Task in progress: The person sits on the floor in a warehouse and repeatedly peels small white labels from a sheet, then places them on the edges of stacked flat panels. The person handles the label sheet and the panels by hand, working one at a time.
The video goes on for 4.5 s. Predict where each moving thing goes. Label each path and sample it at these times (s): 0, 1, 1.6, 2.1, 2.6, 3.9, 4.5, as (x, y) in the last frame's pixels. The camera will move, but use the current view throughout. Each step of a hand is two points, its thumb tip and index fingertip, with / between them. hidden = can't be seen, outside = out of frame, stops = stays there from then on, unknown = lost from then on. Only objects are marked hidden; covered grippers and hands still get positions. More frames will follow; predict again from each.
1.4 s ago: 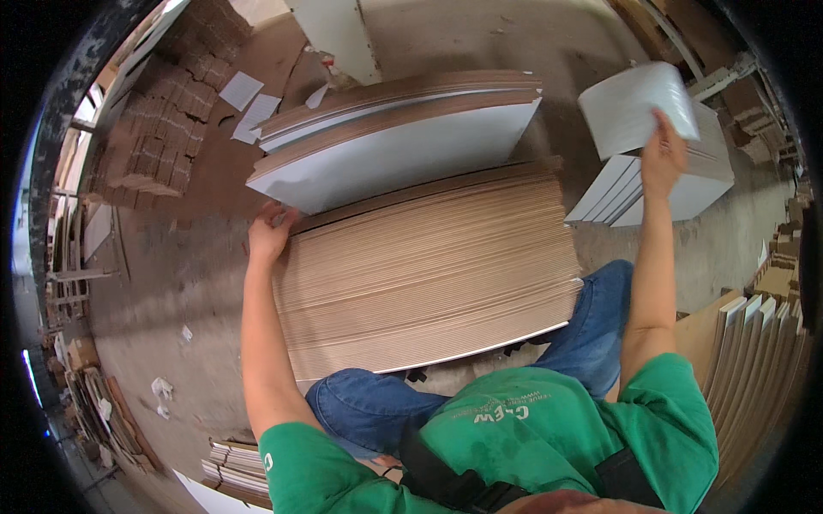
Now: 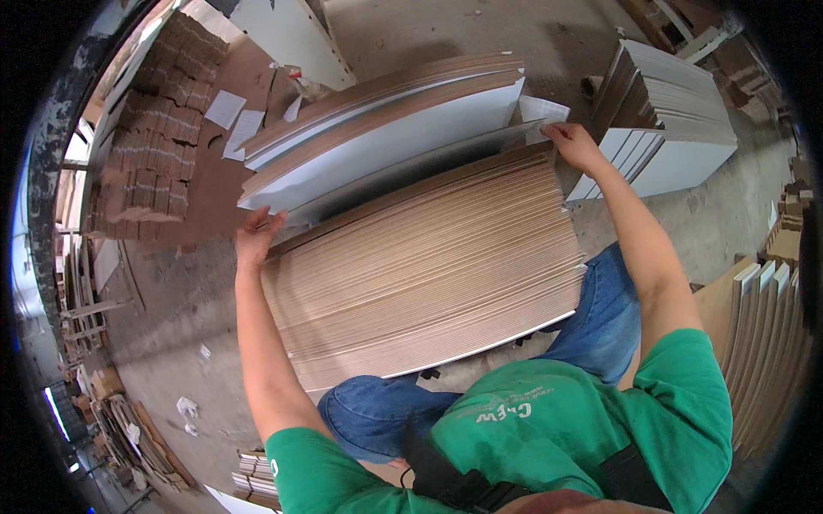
white label sheet: (543, 120) (567, 114) (658, 51) (635, 115) (659, 162) hidden hidden
thick stack of brown-edged panels: (422, 267) (422, 267) (423, 262) (417, 263) (413, 233) (382, 272) (327, 371)
single flat white panel: (409, 171) (443, 163) hidden hidden hidden hidden hidden
left hand: (281, 216)/(270, 213) (327, 210)/(325, 210) (456, 362)/(482, 311) (439, 350)/(476, 306) (426, 305)/(452, 258) (390, 302)/(376, 282) (316, 412)/(295, 405)
right hand: (543, 129)/(547, 134) (576, 124)/(578, 116) (646, 70)/(652, 60) (645, 147)/(643, 134) (694, 192)/(691, 174) (515, 263)/(506, 248) (473, 274)/(462, 268)

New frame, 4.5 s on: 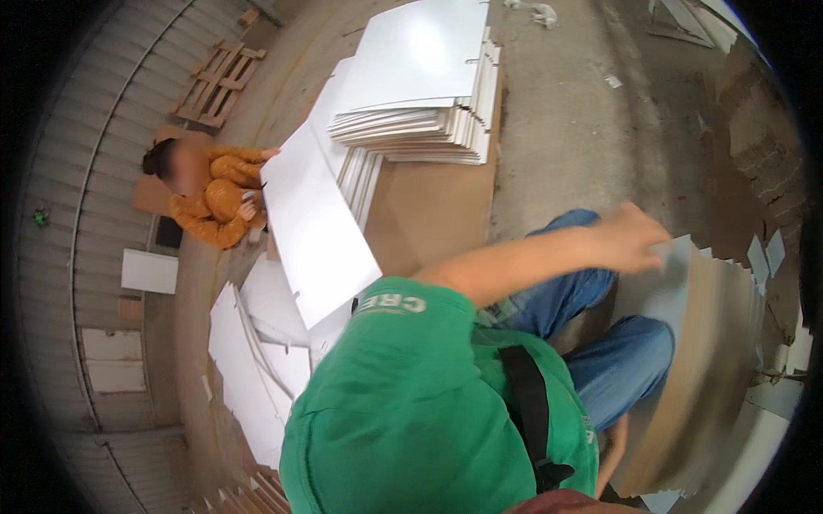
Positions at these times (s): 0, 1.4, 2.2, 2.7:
left hand: (654, 270)/(664, 250) (456, 260)/(451, 256) (437, 381)/(443, 400) (441, 354)/(437, 355)
right hand: (609, 408)/(613, 400) (578, 267)/(578, 270) (593, 248)/(598, 246) (601, 247)/(603, 246)

